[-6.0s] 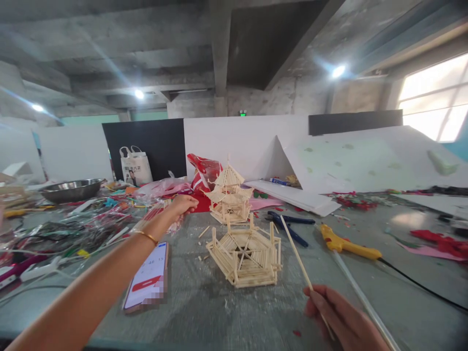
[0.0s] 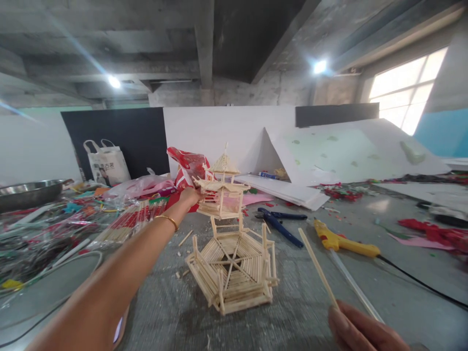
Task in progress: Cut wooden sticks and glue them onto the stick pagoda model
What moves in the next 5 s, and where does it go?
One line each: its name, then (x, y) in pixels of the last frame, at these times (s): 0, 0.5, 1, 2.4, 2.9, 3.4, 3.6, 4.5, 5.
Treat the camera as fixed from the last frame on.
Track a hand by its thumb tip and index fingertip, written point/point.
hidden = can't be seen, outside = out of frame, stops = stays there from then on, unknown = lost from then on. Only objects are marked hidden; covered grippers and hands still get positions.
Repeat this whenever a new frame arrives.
thin wooden stick: hidden hidden (286, 273) (251, 285) (260, 295) (254, 296) (253, 295) (243, 279) (243, 282)

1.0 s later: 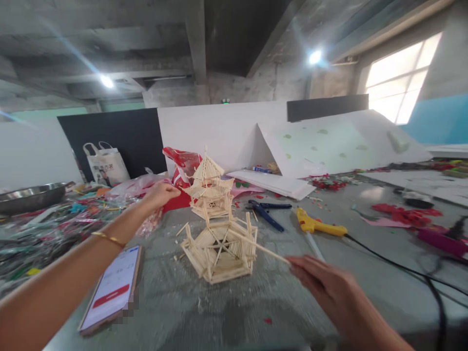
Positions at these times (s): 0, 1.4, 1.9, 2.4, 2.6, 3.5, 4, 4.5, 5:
thin wooden stick: (260, 247) (232, 257) (239, 265) (235, 265) (234, 265) (227, 254) (227, 256) stops
left hand: (179, 192)/(177, 194) (195, 258)/(194, 252) (225, 290)/(229, 283) (218, 304)/(222, 297) (214, 311)/(218, 302) (207, 314)/(212, 308) (203, 318)/(207, 310) stops
right hand: (291, 269)/(282, 268) (269, 260)/(265, 265) (265, 256)/(266, 262) (253, 253)/(257, 258) (252, 252)/(255, 257) (247, 250)/(253, 257) stops

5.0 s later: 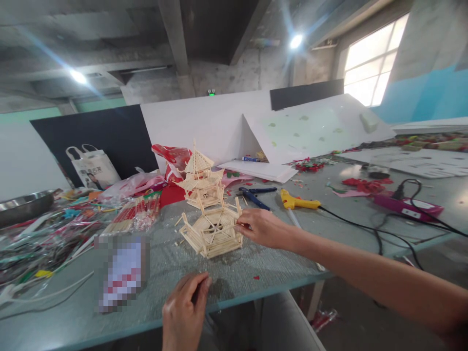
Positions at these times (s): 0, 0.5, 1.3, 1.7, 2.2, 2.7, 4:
thin wooden stick: (219, 237) (219, 238) (218, 241) (217, 240) (218, 240) (226, 235) (238, 266)
left hand: (206, 282)/(208, 278) (195, 260)/(195, 256) (194, 265)/(194, 262) (194, 266)/(194, 262) (195, 265)/(195, 261) (208, 249)/(209, 242) (210, 283)/(214, 281)
right hand: (237, 227)/(243, 233) (237, 227)/(242, 233) (237, 227)/(243, 234) (238, 227)/(243, 234) (238, 227)/(244, 234) (244, 227)/(249, 233) (256, 248)/(250, 247)

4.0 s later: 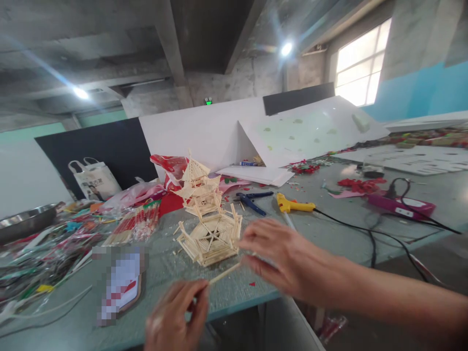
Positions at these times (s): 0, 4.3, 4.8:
thin wooden stick: (228, 271) (267, 230) (265, 230)
blue-handled cutters: (252, 200) (299, 282) (296, 280)
left hand: (202, 289)/(206, 287) (249, 249)/(250, 249) (246, 249)/(248, 245)
right hand: (243, 253)/(239, 252) (346, 328)/(349, 326) (334, 322)/(344, 327)

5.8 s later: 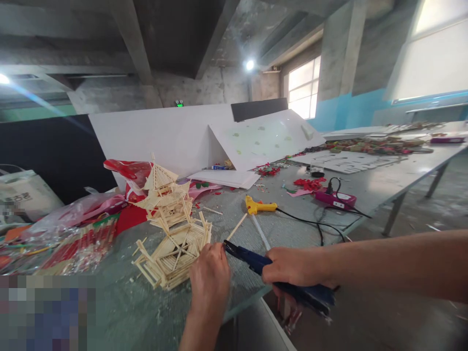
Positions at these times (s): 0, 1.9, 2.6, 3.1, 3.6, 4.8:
thin wooden stick: (234, 230) (232, 225) (231, 223) (234, 219) (232, 216) (228, 212)
blue-handled cutters: (263, 265) hidden hidden (263, 246) (262, 235) (256, 226)
left hand: (217, 249)/(223, 253) (217, 243)/(223, 249) (217, 241)/(222, 247) (220, 240)/(225, 245) (221, 239)/(223, 240) (215, 239)/(219, 246)

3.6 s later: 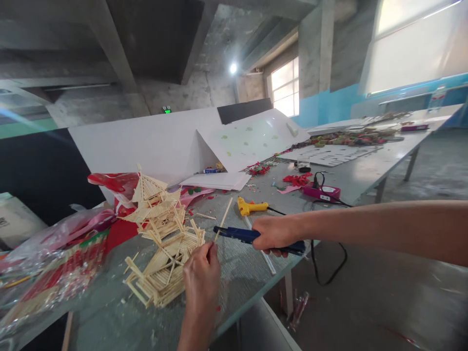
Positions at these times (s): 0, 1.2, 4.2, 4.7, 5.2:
thin wooden stick: (223, 220) (218, 217) (183, 195) (165, 238) (134, 308)
blue-handled cutters: (252, 237) (247, 228) hidden hidden (210, 215)
left hand: (213, 245)/(216, 246) (208, 246)/(213, 253) (173, 202)/(172, 209) unknown
right hand: (262, 250)/(268, 253) (256, 240)/(261, 241) unknown

